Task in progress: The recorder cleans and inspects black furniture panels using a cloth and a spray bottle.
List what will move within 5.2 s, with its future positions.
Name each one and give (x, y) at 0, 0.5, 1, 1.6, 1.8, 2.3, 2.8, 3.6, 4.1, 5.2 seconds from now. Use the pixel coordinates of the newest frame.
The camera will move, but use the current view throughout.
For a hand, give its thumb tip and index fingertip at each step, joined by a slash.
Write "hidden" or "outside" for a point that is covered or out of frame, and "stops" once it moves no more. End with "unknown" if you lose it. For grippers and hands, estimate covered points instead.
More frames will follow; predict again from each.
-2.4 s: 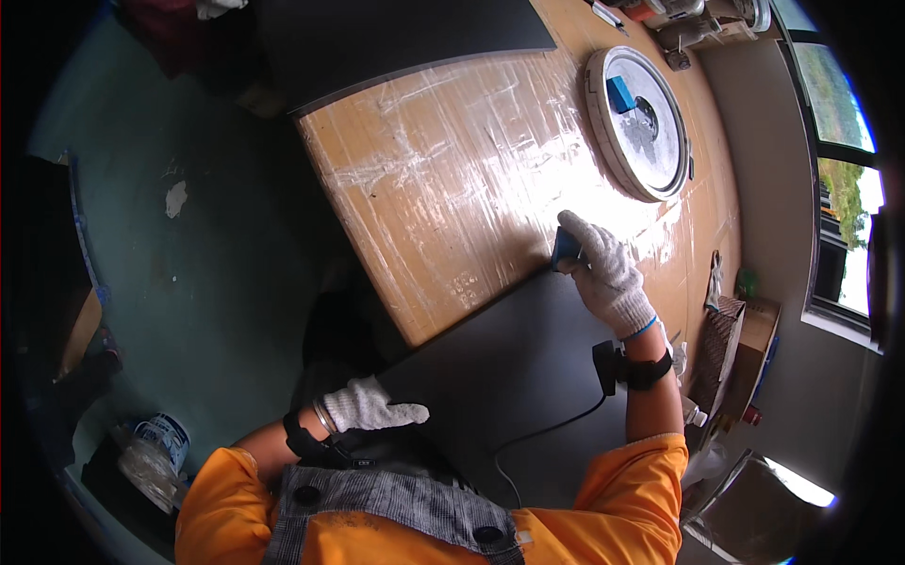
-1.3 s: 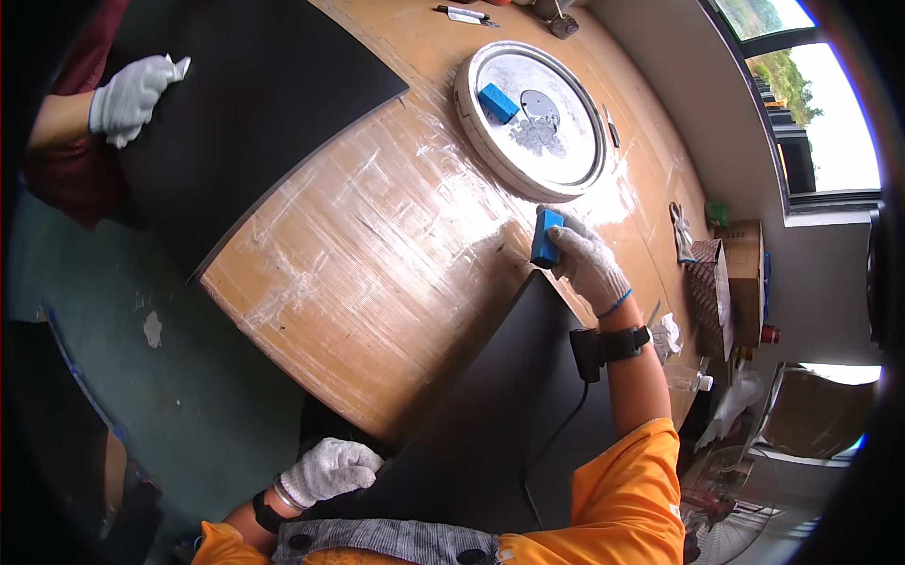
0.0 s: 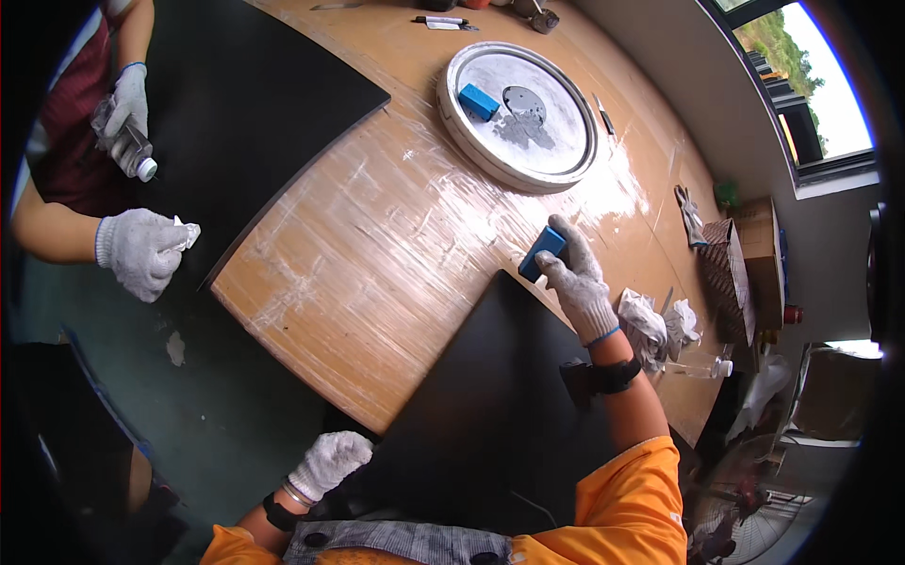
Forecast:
blue sponge block: (542, 253) (548, 273) (585, 307) (622, 349) (622, 349) (613, 342) (613, 340) (620, 347) (604, 323) (574, 313)
left hand: (369, 452)/(368, 454) (364, 454)/(365, 452) (362, 448)/(362, 449) (370, 476)/(384, 461) (386, 461)/(396, 454) (372, 463)/(386, 445) (378, 458)/(380, 470) (480, 378)/(463, 371) (482, 382)/(466, 377) (478, 393)/(462, 388)
right hand: (542, 257)/(551, 225) (541, 279)/(552, 242) (578, 313)/(591, 282) (627, 350)/(638, 330) (626, 349)/(634, 333) (618, 341)/(621, 328) (618, 342)/(618, 328) (630, 352)/(633, 332) (615, 320)/(619, 301) (569, 315)/(593, 297)

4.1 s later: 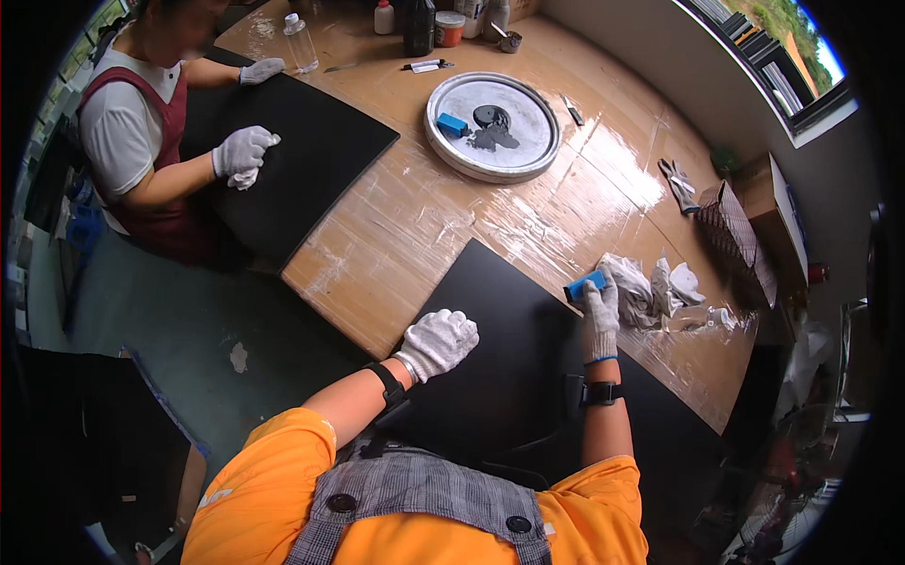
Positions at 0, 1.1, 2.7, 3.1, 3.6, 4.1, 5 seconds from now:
blue sponge block: (584, 287) (556, 281) (639, 349) (663, 368) (677, 385) (686, 395) (718, 426)
left hand: (476, 339)/(464, 336) (472, 346)/(460, 343) (452, 329)/(444, 324) (447, 325)/(439, 321) (439, 324)/(434, 318) (570, 391)/(574, 381) (666, 445)/(662, 445)
right hand: (590, 281)/(598, 268) (549, 282)/(573, 267) (638, 358)/(652, 338) (662, 375)/(674, 357) (677, 391)/(688, 375) (688, 402)/(697, 385) (718, 429)/(726, 416)

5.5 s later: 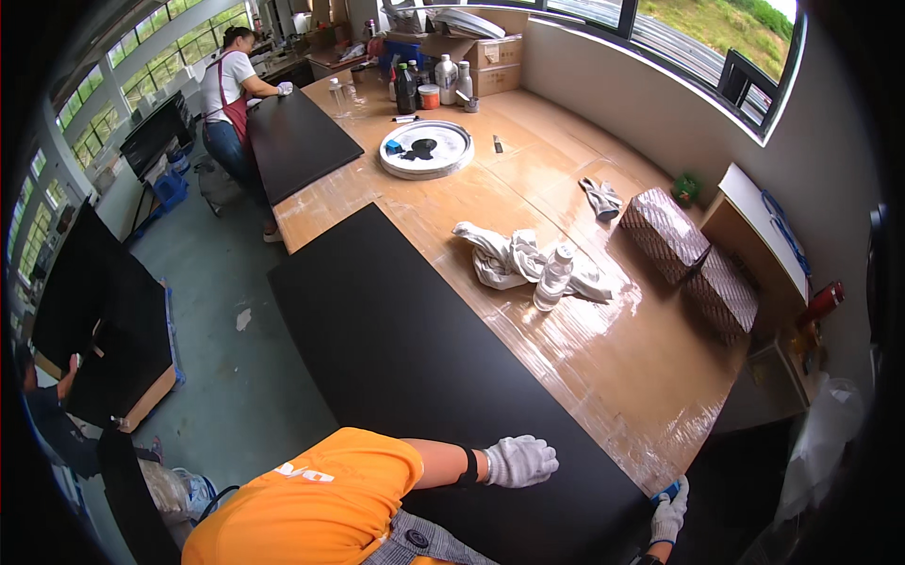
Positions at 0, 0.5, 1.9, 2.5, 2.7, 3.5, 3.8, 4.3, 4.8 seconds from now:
blue sponge block: (667, 493) (673, 493) (699, 526) (682, 523) (688, 521) (691, 536) outside outside outside
left hand: (547, 474)/(543, 467) (536, 458)/(543, 451) (587, 514)/(592, 508) (586, 513)/(589, 507) (585, 512)/(589, 507) (586, 512)/(590, 506) (586, 509)/(592, 504) (589, 507)/(595, 502) (592, 502)/(595, 495)
right hand: (666, 501)/(685, 478) (671, 496)/(687, 480) (697, 528)/(713, 519) (685, 522)/(688, 515) (694, 522)/(695, 515) (688, 540)/(701, 534) outside/(677, 559) outside outside

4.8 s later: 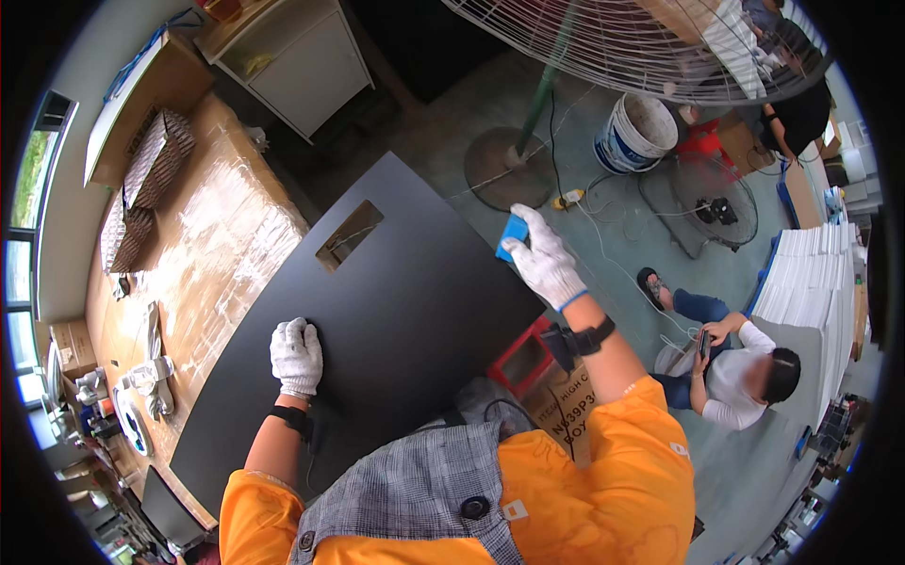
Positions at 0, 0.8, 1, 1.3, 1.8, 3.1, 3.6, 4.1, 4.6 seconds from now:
blue sponge block: (512, 237) (558, 295) (550, 294) (547, 297) (553, 313) (525, 358) (452, 410) (375, 466) (350, 476)
left hand: (308, 329)/(302, 324) (301, 327)/(294, 322) (299, 325)/(293, 320) (298, 325)/(291, 322) (299, 325)/(293, 320) (316, 316)/(309, 313) (314, 363)/(308, 354) (249, 476)/(242, 472) (252, 480)/(244, 475)
right hand: (508, 245)/(517, 209) (553, 302)/(565, 272) (554, 295)/(562, 279) (556, 296)/(556, 283) (543, 316)/(570, 303) (512, 363)/(533, 356) (446, 415)/(457, 407) (378, 465)/(380, 456) (351, 479)/(351, 471)

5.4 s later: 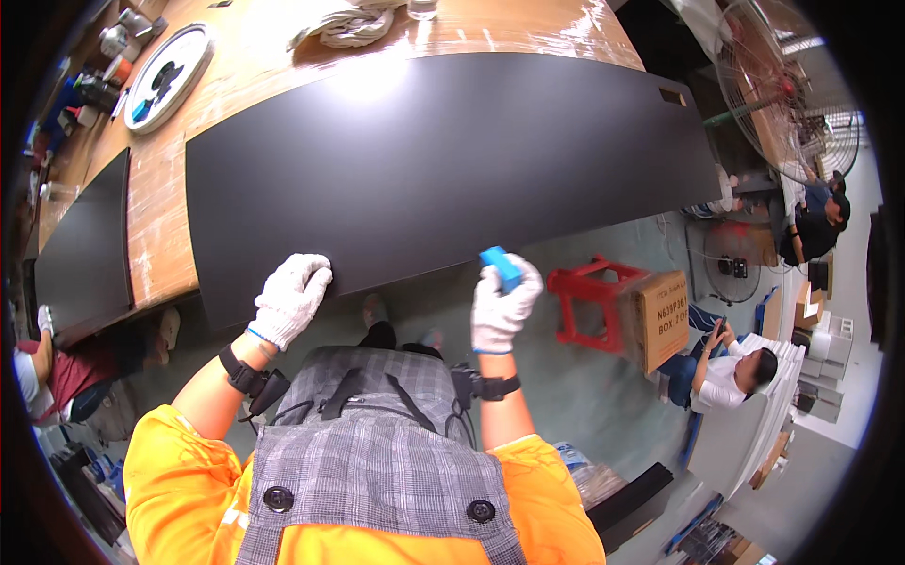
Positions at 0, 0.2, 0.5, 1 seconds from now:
blue sponge block: (501, 268) (446, 281) (446, 279) (337, 309)
left hand: (325, 275)/(324, 267) (317, 336)/(316, 329) (300, 390)/(299, 383) (248, 392)/(252, 384)
right hand: (490, 270)/(513, 261) (435, 285)/(457, 271) (422, 286)/(441, 271) (329, 313)/(344, 302)

